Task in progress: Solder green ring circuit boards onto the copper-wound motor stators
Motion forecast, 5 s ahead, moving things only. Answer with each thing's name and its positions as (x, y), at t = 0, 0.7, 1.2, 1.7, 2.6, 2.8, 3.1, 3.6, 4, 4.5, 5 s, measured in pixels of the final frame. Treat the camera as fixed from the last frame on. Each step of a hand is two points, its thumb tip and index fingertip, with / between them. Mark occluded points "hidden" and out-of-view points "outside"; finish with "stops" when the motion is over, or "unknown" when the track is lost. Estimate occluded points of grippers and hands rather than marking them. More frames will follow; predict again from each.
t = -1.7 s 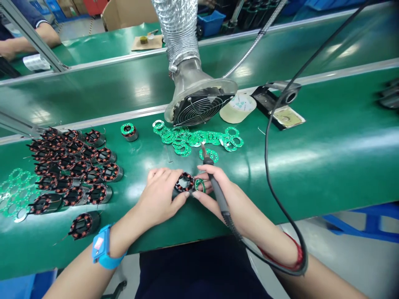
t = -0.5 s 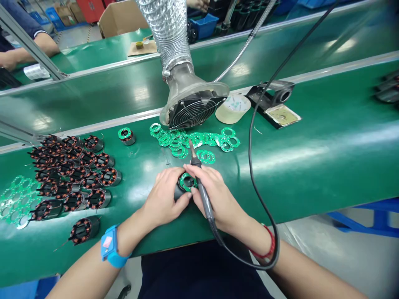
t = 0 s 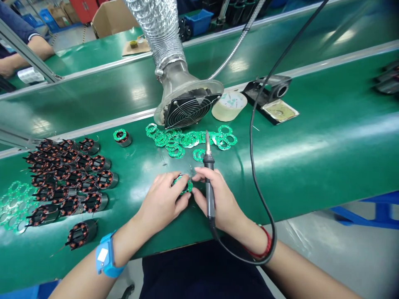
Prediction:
soldering iron: (210, 191) (209, 197) (192, 188) (189, 203) (232, 190) (233, 189) (227, 192) (193, 187) (193, 192) (201, 199) (233, 196)
copper-wound motor stator: (182, 188) (182, 185) (176, 180) (172, 186) (173, 185) (173, 185) (173, 185) (179, 179) (177, 181) (174, 184) (175, 184)
green ring circuit board: (183, 184) (182, 184) (176, 176) (172, 184) (173, 181) (173, 181) (173, 181) (180, 177) (177, 179) stops
left hand: (186, 193)/(189, 179) (185, 190)/(185, 175) (161, 182)/(162, 185) (166, 180)/(166, 182) (159, 180)/(160, 183) (159, 180)/(160, 183) (159, 180)/(160, 183) (168, 182)/(165, 181) (165, 180)/(167, 184) (164, 181)/(165, 184) (161, 181)/(162, 184)
right hand: (196, 189)/(192, 170) (195, 190)/(191, 173) (178, 186)/(174, 168) (176, 195)/(165, 184) (209, 187)/(198, 178) (210, 186)/(197, 179) (202, 186)/(199, 171) (177, 185)/(173, 165) (176, 188)/(173, 167) (184, 188)/(175, 173) (206, 191)/(196, 184)

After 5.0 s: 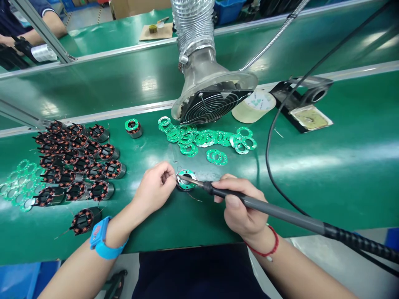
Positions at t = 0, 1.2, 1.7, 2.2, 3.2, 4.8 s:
soldering iron: (259, 206) (209, 199) (219, 209) (263, 211) (211, 193) hidden
right hand: (224, 195)/(213, 186) (188, 189)/(186, 167) (197, 189)/(190, 174) (226, 200)/(211, 188) (188, 186)/(190, 162) unknown

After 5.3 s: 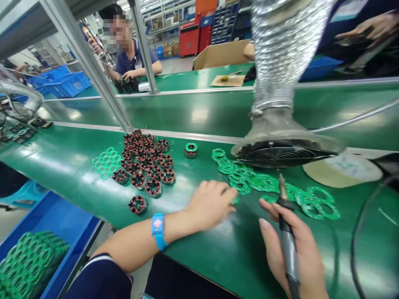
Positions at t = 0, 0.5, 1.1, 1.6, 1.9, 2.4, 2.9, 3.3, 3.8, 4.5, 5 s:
soldering iron: (287, 245) (308, 263) (287, 214) (297, 257) (353, 284) (345, 282) (356, 295) (302, 256) (274, 237) (275, 224) (258, 225)
copper-wound motor stator: (232, 202) (192, 157) stops
green ring circuit board: (234, 199) (192, 153) stops
copper-wound motor stator: (168, 176) (176, 177) (228, 204) (222, 206) (225, 205) (226, 201) (225, 203) (225, 205) (233, 213) (237, 211) (230, 209)
green ring circuit board: (274, 202) (274, 202) (270, 201) (253, 208) (252, 207) (252, 207) (252, 207) (256, 213) (254, 221) (256, 207) (240, 207)
left hand: (232, 205)/(233, 190) (187, 182)/(180, 179) (227, 215)/(233, 192) (224, 213)/(236, 199) (231, 213)/(246, 199) (231, 210)/(245, 202) (228, 209)/(246, 203) (239, 220)/(240, 198) (232, 219)/(242, 203) (235, 212)/(234, 221) (229, 209)/(236, 201)
right hand: (256, 220)/(264, 203) (273, 223)/(273, 207) (272, 211)/(273, 193) (272, 228)/(266, 209) (297, 246)/(292, 237) (297, 247)/(289, 239) (298, 249)/(293, 240) (274, 227)/(279, 211) (245, 221)/(259, 201) (256, 212)/(260, 192) (236, 210)/(245, 195)

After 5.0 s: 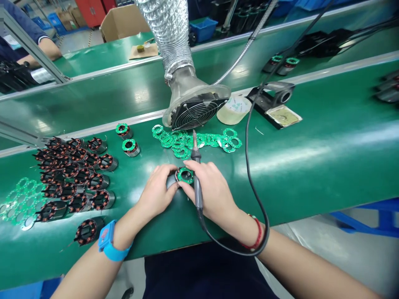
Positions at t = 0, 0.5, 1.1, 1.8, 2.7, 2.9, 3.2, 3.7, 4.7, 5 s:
soldering iron: (198, 184) (209, 186) (212, 189) (197, 184) (212, 198) (245, 190) (249, 187) (199, 189) (203, 196) (210, 192)
left hand: (177, 182)/(180, 172) (190, 185)/(191, 172) (188, 181)/(186, 161) (173, 179)/(174, 182) (175, 171)/(173, 175) (173, 170)/(171, 175) (172, 170)/(171, 174) (172, 170)/(171, 174) (178, 175)/(177, 177) (174, 175)/(173, 178)
right hand: (181, 181)/(182, 164) (198, 180)/(193, 162) (198, 181)/(197, 165) (183, 181)/(181, 161) (192, 181)/(185, 170) (207, 178)/(202, 167) (214, 180)/(206, 174) (189, 181)/(178, 165) (189, 186)/(177, 172) (193, 180)/(185, 165)

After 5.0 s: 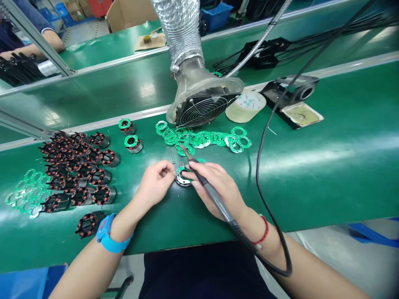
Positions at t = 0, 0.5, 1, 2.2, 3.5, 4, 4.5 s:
soldering iron: (213, 195) (253, 197) (201, 192) (221, 195) (210, 186) (205, 192) (203, 188)
left hand: (176, 174)/(175, 177) (173, 173)/(172, 175) (173, 173)/(171, 175) (173, 173)/(173, 176) (176, 178)/(177, 166) (188, 183)/(190, 165) (185, 188)/(180, 162)
right hand: (195, 181)/(188, 165) (215, 187)/(207, 180) (189, 184)/(177, 167) (198, 180)/(192, 166) (190, 179)/(190, 158) (191, 180)/(187, 164) (187, 178)/(186, 162)

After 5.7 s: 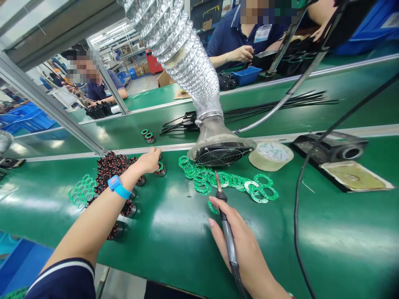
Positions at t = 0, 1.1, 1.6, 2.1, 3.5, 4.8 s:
soldering iron: (228, 237) hidden hidden (261, 227) (280, 251) (249, 239)
copper-wound motor stator: (138, 180) (138, 180) (140, 180) (185, 212) (199, 198) (200, 212)
green ring circuit board: (214, 207) (214, 207) (214, 207) (214, 207) (214, 207) (229, 211)
stator with green ring board: (158, 155) (130, 134) hidden hidden hidden hidden
left hand: (157, 165)/(161, 153) (134, 130)/(131, 127) (143, 191)/(140, 184) (183, 222)/(184, 220) (200, 206)/(207, 191) (209, 223)/(205, 203)

